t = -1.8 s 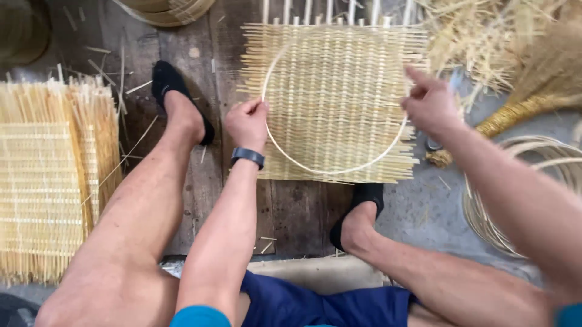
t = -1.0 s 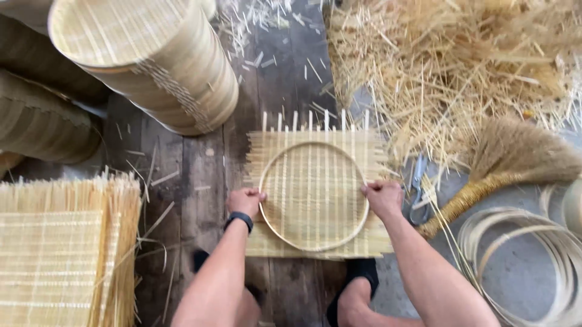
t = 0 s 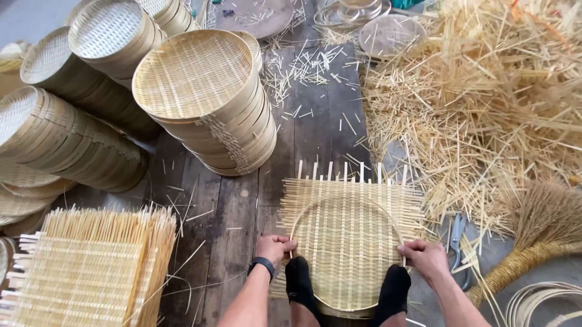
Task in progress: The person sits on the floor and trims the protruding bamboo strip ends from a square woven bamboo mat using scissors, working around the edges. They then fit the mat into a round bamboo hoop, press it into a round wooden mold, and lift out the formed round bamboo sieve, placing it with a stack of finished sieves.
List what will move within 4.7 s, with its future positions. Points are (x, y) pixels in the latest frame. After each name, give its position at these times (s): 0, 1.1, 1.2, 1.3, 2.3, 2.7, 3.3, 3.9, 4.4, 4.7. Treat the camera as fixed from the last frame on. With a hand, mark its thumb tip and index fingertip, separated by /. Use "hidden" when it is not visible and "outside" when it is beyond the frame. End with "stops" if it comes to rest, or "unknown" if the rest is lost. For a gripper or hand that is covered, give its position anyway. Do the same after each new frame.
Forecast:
round bamboo hoop: (347, 252) (349, 236) (350, 236) (351, 239) (344, 252) (344, 237) (352, 219) (347, 236) (341, 230) (340, 241)
woven bamboo mat: (349, 247) (349, 213) (348, 215) (350, 221) (345, 243) (347, 243) (363, 215) (363, 220) (358, 208) (356, 223)
round wooden mold: hidden hidden hidden hidden hidden hidden (352, 221) (348, 235) (341, 229) (340, 240)
left hand: (294, 242)/(291, 242) (345, 191)/(341, 196) (345, 188)/(344, 194) (345, 188)/(340, 196) (304, 202)/(299, 216) (307, 226)/(291, 219) (274, 213)/(284, 210) (311, 227)/(286, 213) (331, 244)/(304, 211) (328, 246)/(315, 211)
right hand: (400, 248)/(403, 246) (359, 198)/(355, 192) (360, 197)/(357, 196) (359, 193)/(359, 194) (388, 213)/(388, 221) (438, 257)/(441, 259) (430, 230)/(411, 233) (403, 231)/(413, 218) (347, 234)/(345, 208) (398, 228)/(401, 218)

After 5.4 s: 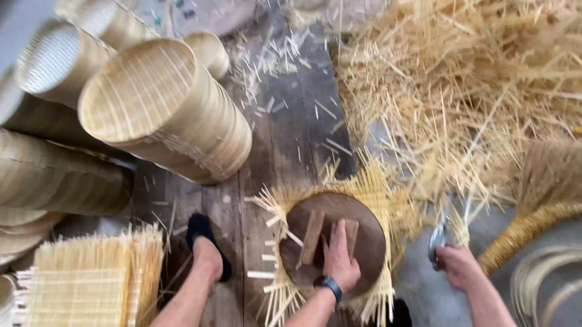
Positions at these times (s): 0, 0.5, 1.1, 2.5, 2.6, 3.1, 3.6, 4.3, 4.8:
round bamboo hoop: (334, 245) (326, 240) (325, 239) (327, 243) (328, 244) (324, 244) (327, 245) (322, 247) (321, 246)
woven bamboo mat: (332, 245) (326, 240) (325, 239) (325, 243) (326, 244) (323, 244) (325, 245) (321, 247) (320, 246)
metal scissors: (438, 238) (398, 250) (408, 238) (393, 225) (378, 216) (375, 215) (378, 216) (368, 214) (365, 211)
left hand: (353, 260)/(339, 219) (349, 254)/(336, 219) (341, 258)/(339, 222) (323, 270)/(349, 250) (323, 270)/(348, 250) (344, 218)/(293, 229) (356, 237)/(302, 222) (354, 262)/(313, 218) (345, 271)/(321, 220)
right hand: (432, 249)/(432, 247) (391, 264)/(411, 255) (410, 245)/(422, 242) (406, 238)/(412, 229) (388, 227)/(403, 211) (386, 229)/(396, 214) (400, 223)/(408, 213) (380, 222)/(388, 211) (385, 228)/(390, 210)

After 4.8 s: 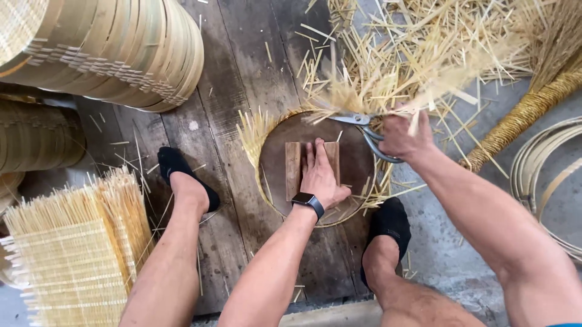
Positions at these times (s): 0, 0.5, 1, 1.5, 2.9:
metal scissors: (366, 123) (373, 127) (383, 126) (389, 123) (389, 124)
left hand: (345, 191)/(315, 140) (327, 193)/(327, 151) (323, 197)/(332, 161) (317, 204)/(336, 173) (348, 177)/(302, 143)
right hand: (389, 139)/(395, 118) (394, 134)/(399, 124) (402, 128)/(412, 128) (404, 130)/(412, 123) (398, 136)/(413, 121)

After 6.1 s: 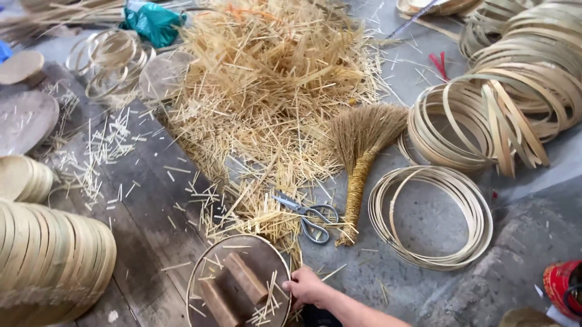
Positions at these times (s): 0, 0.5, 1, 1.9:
round bamboo hoop: (239, 286) (241, 289) (244, 284) (212, 284)
round wooden mold: (239, 286) (241, 289) (242, 283) (215, 280)
right hand: (283, 285)/(286, 292) (288, 294)/(287, 291) (287, 299)/(288, 287) (273, 253)/(271, 245)

